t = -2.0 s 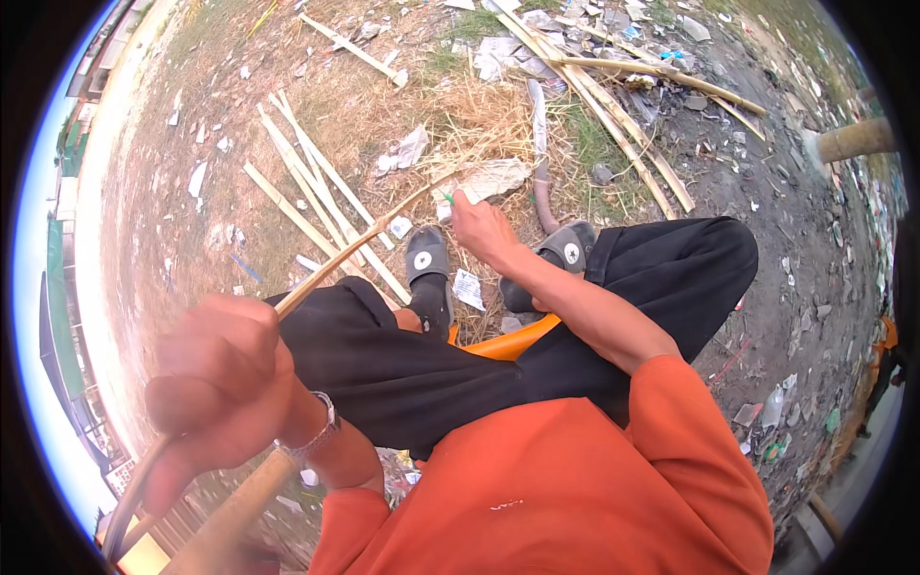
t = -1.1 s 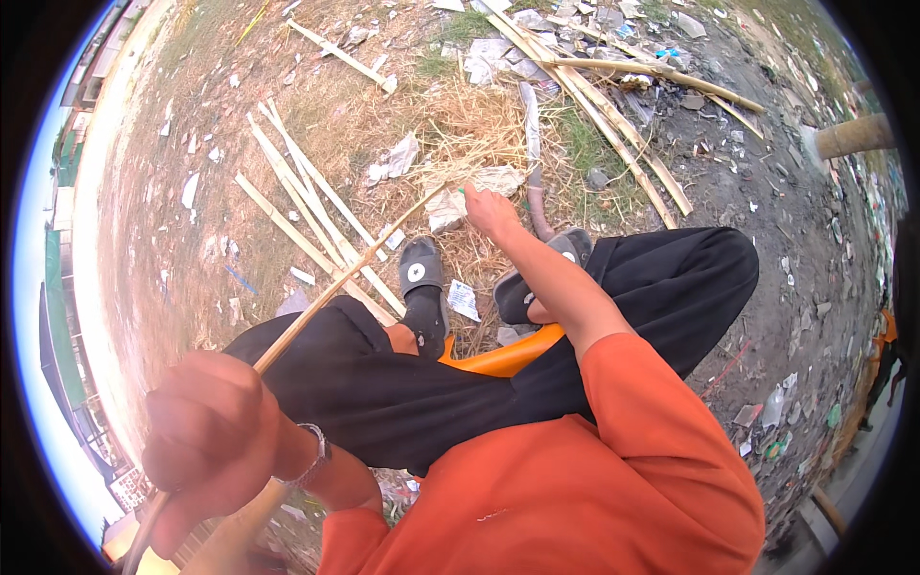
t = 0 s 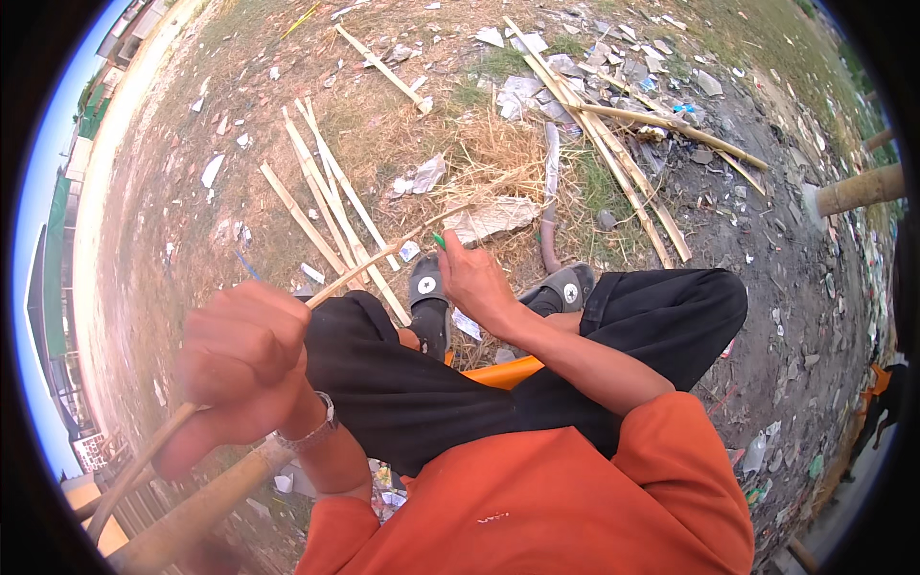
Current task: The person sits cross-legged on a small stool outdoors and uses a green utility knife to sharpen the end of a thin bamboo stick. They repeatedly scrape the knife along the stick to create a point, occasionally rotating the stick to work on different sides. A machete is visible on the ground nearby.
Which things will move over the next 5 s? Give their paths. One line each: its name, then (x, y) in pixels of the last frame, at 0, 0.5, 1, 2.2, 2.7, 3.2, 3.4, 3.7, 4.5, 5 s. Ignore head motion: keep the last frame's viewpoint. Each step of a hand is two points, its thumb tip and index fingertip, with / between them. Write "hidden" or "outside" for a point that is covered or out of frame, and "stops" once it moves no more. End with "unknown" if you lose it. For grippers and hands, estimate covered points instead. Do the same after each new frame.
long thin bamboo strip: (328, 292) (312, 294) (321, 299) (308, 294) (313, 297) (305, 292) (306, 291) (325, 286) (310, 290) (308, 285)
green utility knife: (440, 241) (420, 253) (456, 241) (452, 231) (539, 240) (442, 227) (467, 227) (457, 223) (446, 233) (447, 225)
left hand: (160, 477)/(237, 381) (143, 441)/(216, 368) (141, 432)/(226, 369) (128, 410)/(218, 371) (135, 415)/(216, 371) (133, 427)/(207, 378) (134, 427)/(211, 382) (137, 431)/(215, 379) (149, 457)/(220, 386) (145, 442)/(221, 378)
right hand: (441, 256)/(451, 249) (426, 262)/(433, 253) (454, 253)/(461, 249) (459, 249)/(464, 244) (534, 239)/(539, 241) (450, 231)/(456, 236) (463, 226)/(474, 232) (467, 224)/(479, 229) (450, 236)/(460, 249) (454, 231)/(463, 243)

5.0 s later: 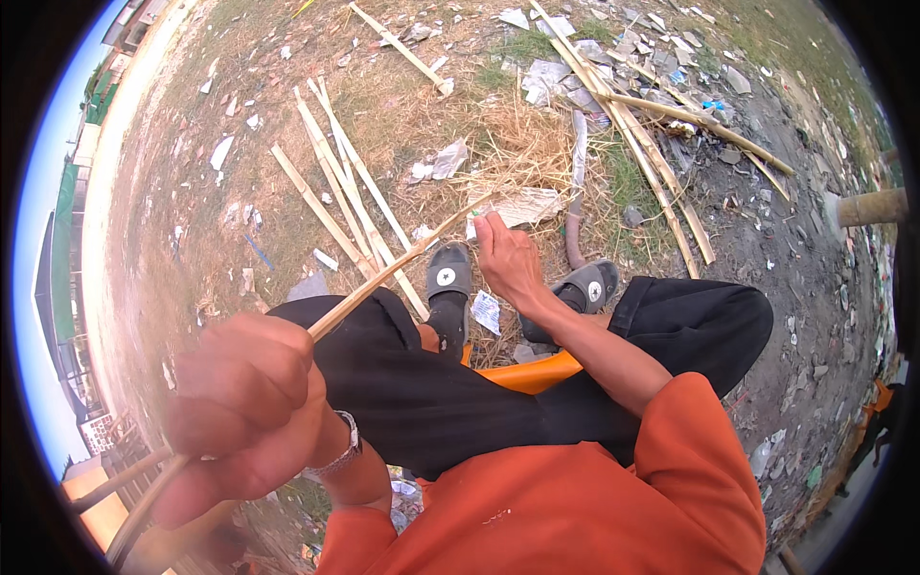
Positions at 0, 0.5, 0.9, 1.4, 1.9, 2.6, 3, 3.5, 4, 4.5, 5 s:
long thin bamboo strip: (331, 318) (339, 317) (339, 324) (279, 281) (290, 298) (209, 342) (211, 351) (215, 354) (341, 310) (328, 312) (336, 333)
green utility knife: (476, 217) (490, 215) (493, 211) (463, 208) (447, 216) (394, 374) (377, 379) (368, 356) (447, 222) (475, 233) (461, 243)
left hand: (163, 521)/(234, 429) (171, 539)/(238, 439) (174, 537)/(239, 439) (110, 440)/(167, 350) (157, 511)/(182, 365) (178, 536)/(171, 360) (184, 535)/(176, 368) (176, 531)/(182, 365) (183, 497)/(245, 398) (197, 509)/(254, 323) (229, 526)/(270, 378)
right hand: (483, 224)/(492, 237) (488, 223)/(499, 233) (495, 217)/(503, 230) (467, 213)/(477, 228) (460, 219)/(469, 231) (398, 387)/(428, 368) (384, 395)/(412, 382) (382, 368)/(404, 367) (457, 229)/(468, 245) (475, 240)/(484, 252) (471, 248)/(479, 261)

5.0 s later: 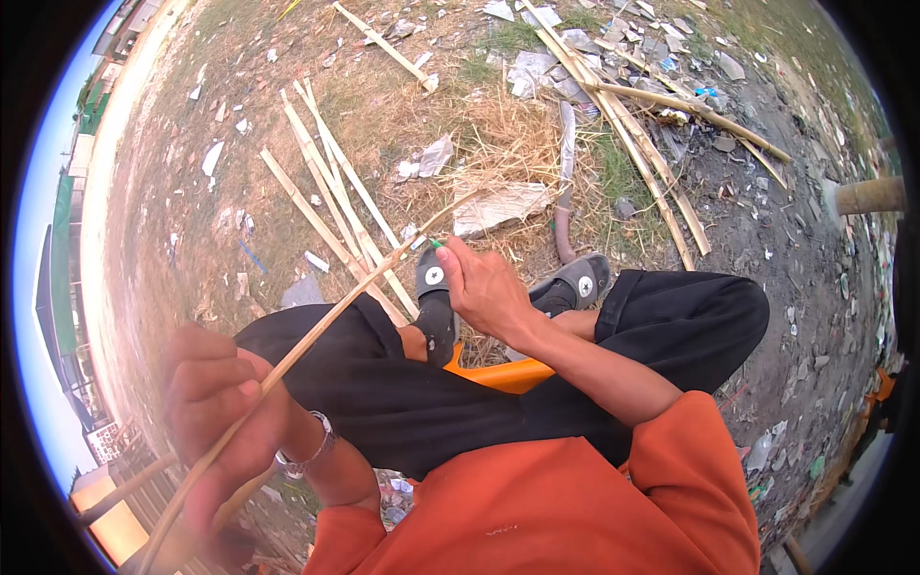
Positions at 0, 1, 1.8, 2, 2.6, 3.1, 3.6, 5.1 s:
long thin bamboo strip: (299, 349) (309, 355) (306, 351) (311, 349) (306, 340) (304, 341) (307, 332) (284, 360)
green utility knife: (437, 246) (467, 231) (474, 214) (489, 230) (486, 220) (477, 213) (476, 211) (427, 233)
left hand: (212, 529)/(241, 394) (226, 542)/(258, 401) (209, 538)/(254, 400) (211, 535)/(252, 392) (180, 505)/(239, 377) (184, 514)/(239, 384) (190, 514)/(226, 388) (172, 492)/(237, 373)
right hand: (446, 251)/(456, 262) (466, 239)/(474, 250) (479, 223)/(487, 232) (491, 226)/(500, 235) (485, 221)/(495, 229) (477, 221)/(486, 231) (477, 216)/(485, 225) (439, 240)/(446, 241)

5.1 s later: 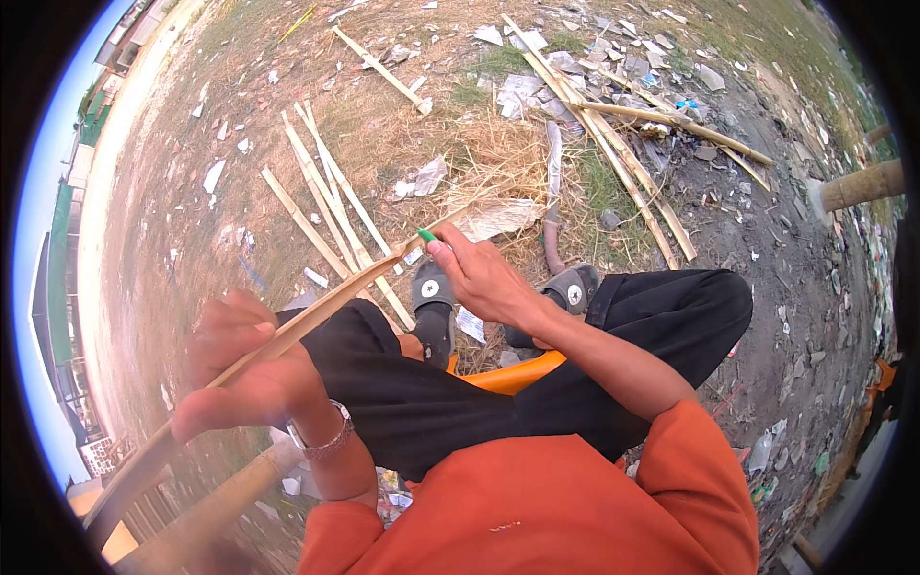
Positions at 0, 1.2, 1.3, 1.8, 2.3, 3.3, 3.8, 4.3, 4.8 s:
long thin bamboo strip: (302, 323) (316, 317) (309, 305) (306, 310) (305, 300) (338, 288) (332, 292) stops
green utility knife: (427, 237) (502, 244) (486, 225) (453, 245) (453, 236) (438, 261) (432, 262) (478, 227) (439, 257)
left hand: (178, 441)/(254, 338) (167, 421)/(255, 342) (157, 411)/(243, 332) (166, 433)/(193, 312) (193, 428)/(209, 326) (162, 374)/(261, 354) (160, 373)/(255, 353) (158, 337)/(252, 348) (159, 346)/(247, 349)
right hand: (438, 242)/(444, 245) (498, 247)/(506, 248) (484, 244)/(490, 244) (453, 253)/(444, 268) (458, 254)/(440, 254) (441, 280)/(452, 270) (432, 280)/(445, 269) (476, 252)/(487, 249) (444, 274)/(456, 265)

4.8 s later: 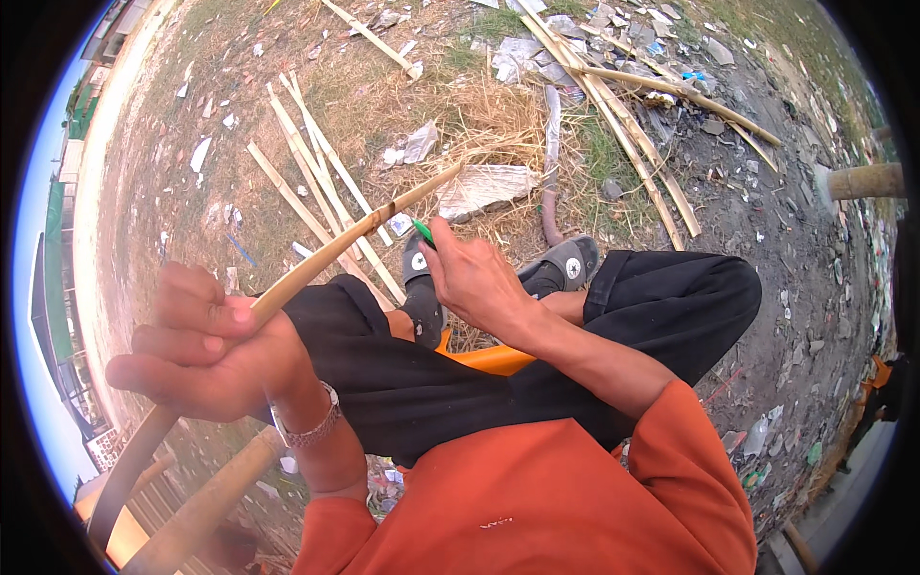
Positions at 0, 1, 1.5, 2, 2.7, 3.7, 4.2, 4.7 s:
long thin bamboo strip: (285, 287) (287, 289) (289, 285) (287, 275) (271, 230) (249, 235) (269, 259) (270, 251)
green utility knife: (424, 233) (450, 217) (461, 201) (464, 178) (505, 199) (435, 220) (470, 220) (497, 224)
left hand: (114, 372)/(203, 362) (112, 371)/(203, 359) (110, 355)/(205, 354) (106, 325)/(201, 340) (84, 183)/(158, 249) (77, 213)/(144, 270) (72, 254)/(154, 302) (68, 258)/(156, 298)
right hand: (429, 251)/(442, 240) (453, 232)/(467, 227) (463, 215)/(476, 210) (473, 192)/(479, 186) (496, 203)/(505, 214) (434, 238)/(449, 226) (461, 238)/(475, 231) (483, 235)/(495, 230)

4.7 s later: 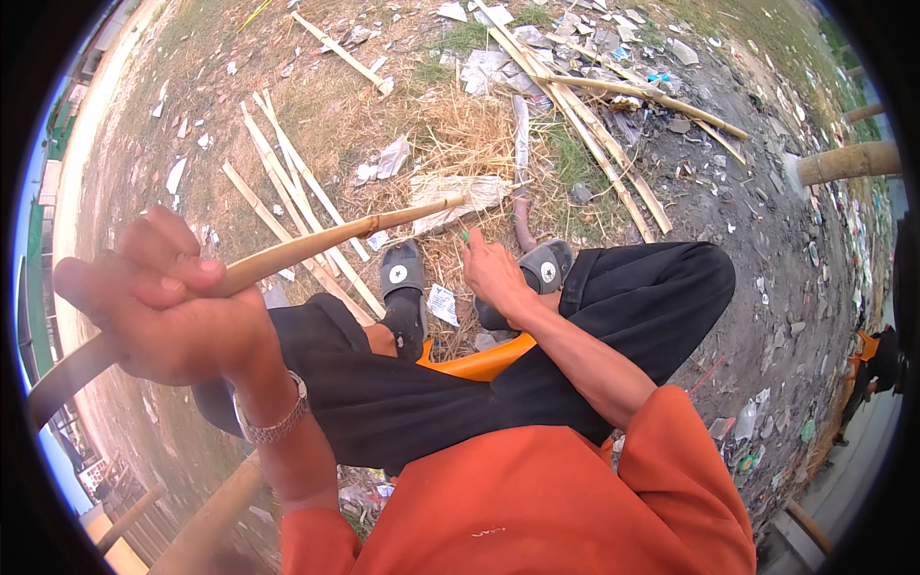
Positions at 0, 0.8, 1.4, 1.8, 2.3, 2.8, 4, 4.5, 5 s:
long thin bamboo strip: (262, 264) (260, 264) (266, 265) (246, 277) (253, 267) (258, 273) (260, 272) (263, 264) (265, 275)
green utility knife: (467, 236) (439, 235) (455, 218) (467, 212) (450, 176) (426, 235) (454, 225) (502, 229) (421, 231)
left hand: (66, 271)/(153, 312) (64, 271)/(147, 304) (66, 263)/(153, 299) (65, 272)/(144, 317) (86, 254)/(144, 297) (96, 265)/(143, 306) (76, 262)/(158, 307) (76, 253)/(156, 301) (76, 295)/(168, 337)
right hand: (455, 247)/(466, 241) (439, 248)/(451, 238) (456, 233)/(466, 227) (472, 220)/(478, 218) (445, 191)/(458, 195) (429, 251)/(444, 243) (459, 239)/(469, 234) (504, 239)/(509, 234) (430, 235)/(440, 252)

